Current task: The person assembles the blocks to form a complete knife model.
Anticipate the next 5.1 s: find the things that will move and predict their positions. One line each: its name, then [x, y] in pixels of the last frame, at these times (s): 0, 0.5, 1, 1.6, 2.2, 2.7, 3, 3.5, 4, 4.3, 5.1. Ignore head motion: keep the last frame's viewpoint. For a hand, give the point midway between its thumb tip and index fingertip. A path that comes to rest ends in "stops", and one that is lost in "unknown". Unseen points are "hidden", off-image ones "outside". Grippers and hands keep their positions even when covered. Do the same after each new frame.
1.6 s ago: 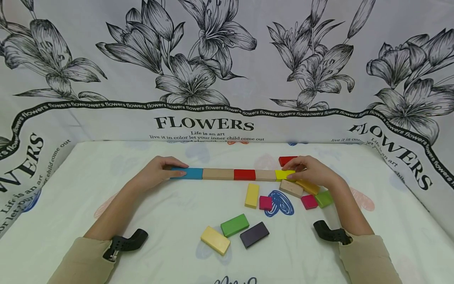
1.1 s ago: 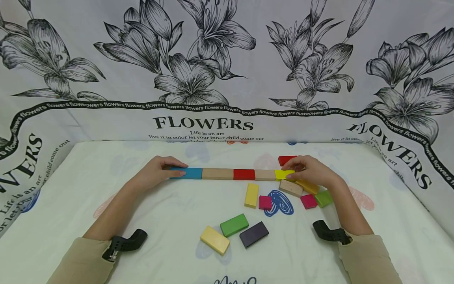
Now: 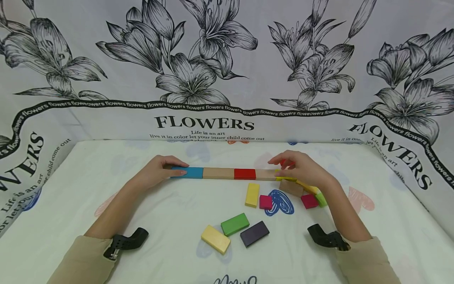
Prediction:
small yellow block: [253, 195] [253, 195] [250, 196] [245, 196] [244, 194] [233, 184] [226, 175] [224, 173] [223, 180] stops
right hand: [269, 170] [250, 187] [244, 195] [241, 198] [239, 195] [229, 185] [223, 177] [220, 174] [219, 180] [220, 183] [219, 185]

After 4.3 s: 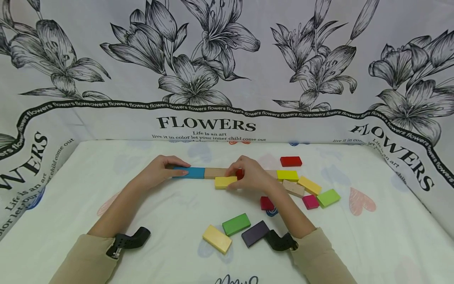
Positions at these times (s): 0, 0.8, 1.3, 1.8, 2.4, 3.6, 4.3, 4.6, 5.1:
dark purple block: [255, 234] [255, 234] [255, 234] [255, 234] [255, 234] [257, 235] [258, 236] [260, 227] [249, 207]
left hand: [183, 170] [183, 171] [183, 171] [183, 170] [196, 173] stops
right hand: [221, 184] [221, 185] [222, 184] [221, 184] [222, 177] [252, 235] [252, 239] [255, 231] [246, 210]

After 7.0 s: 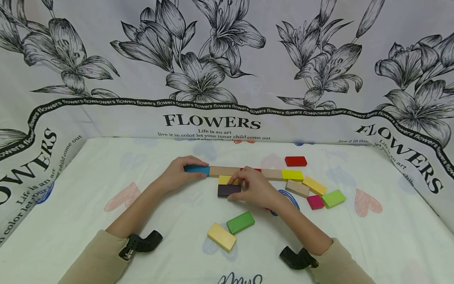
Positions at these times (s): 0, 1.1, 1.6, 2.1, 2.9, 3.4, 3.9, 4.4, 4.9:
pale yellow block: [222, 237] [222, 237] [222, 237] [222, 237] [222, 237] [222, 236] [217, 229] [219, 220] [225, 208]
green block: [240, 222] [240, 222] [240, 222] [240, 222] [240, 222] [240, 233] [246, 242] [249, 232] [249, 232]
right hand: [224, 194] [224, 192] [224, 192] [223, 201] [214, 233] [214, 240] [215, 234] [219, 224] [226, 214]

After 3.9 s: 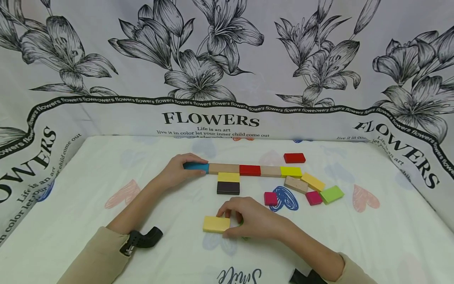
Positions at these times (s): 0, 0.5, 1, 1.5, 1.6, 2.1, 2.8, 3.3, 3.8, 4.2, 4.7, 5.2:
pale yellow block: [216, 225] [219, 216] [224, 205] [227, 200] stops
green block: [245, 237] [248, 228] stops
right hand: [215, 230] [219, 220] [226, 210] [228, 206] [228, 206] [231, 204] [231, 203] [227, 202] [224, 203] [225, 204] [225, 203] [237, 215]

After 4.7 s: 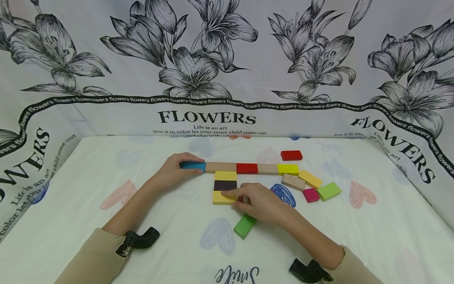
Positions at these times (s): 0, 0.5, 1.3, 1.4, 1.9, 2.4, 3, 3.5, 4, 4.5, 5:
green block: [245, 225] [245, 225] [246, 224] [245, 222] [246, 197] [251, 175] [251, 171] [249, 174] stops
left hand: [197, 167] [197, 167] [197, 166] [197, 166] [197, 166] [197, 167] [212, 171] [220, 181] [220, 181] unknown
right hand: [222, 202] [234, 213] [238, 227] [238, 225] [240, 200] [245, 178] [244, 173] [241, 176] stops

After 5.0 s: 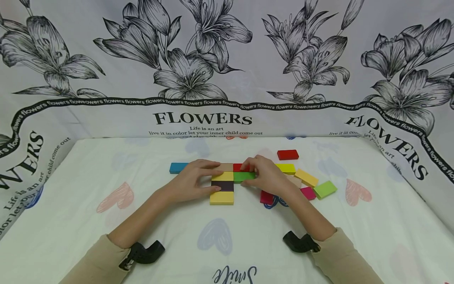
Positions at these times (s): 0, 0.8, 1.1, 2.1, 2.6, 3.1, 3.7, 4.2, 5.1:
plain wooden block: [294, 181] [294, 181] [294, 181] [289, 179] [287, 182] [286, 184] [284, 180] [274, 173] [248, 175]
right hand: [237, 179] [252, 168] [270, 165] [284, 180] [282, 183] [280, 185] [278, 180] [268, 175] [242, 174]

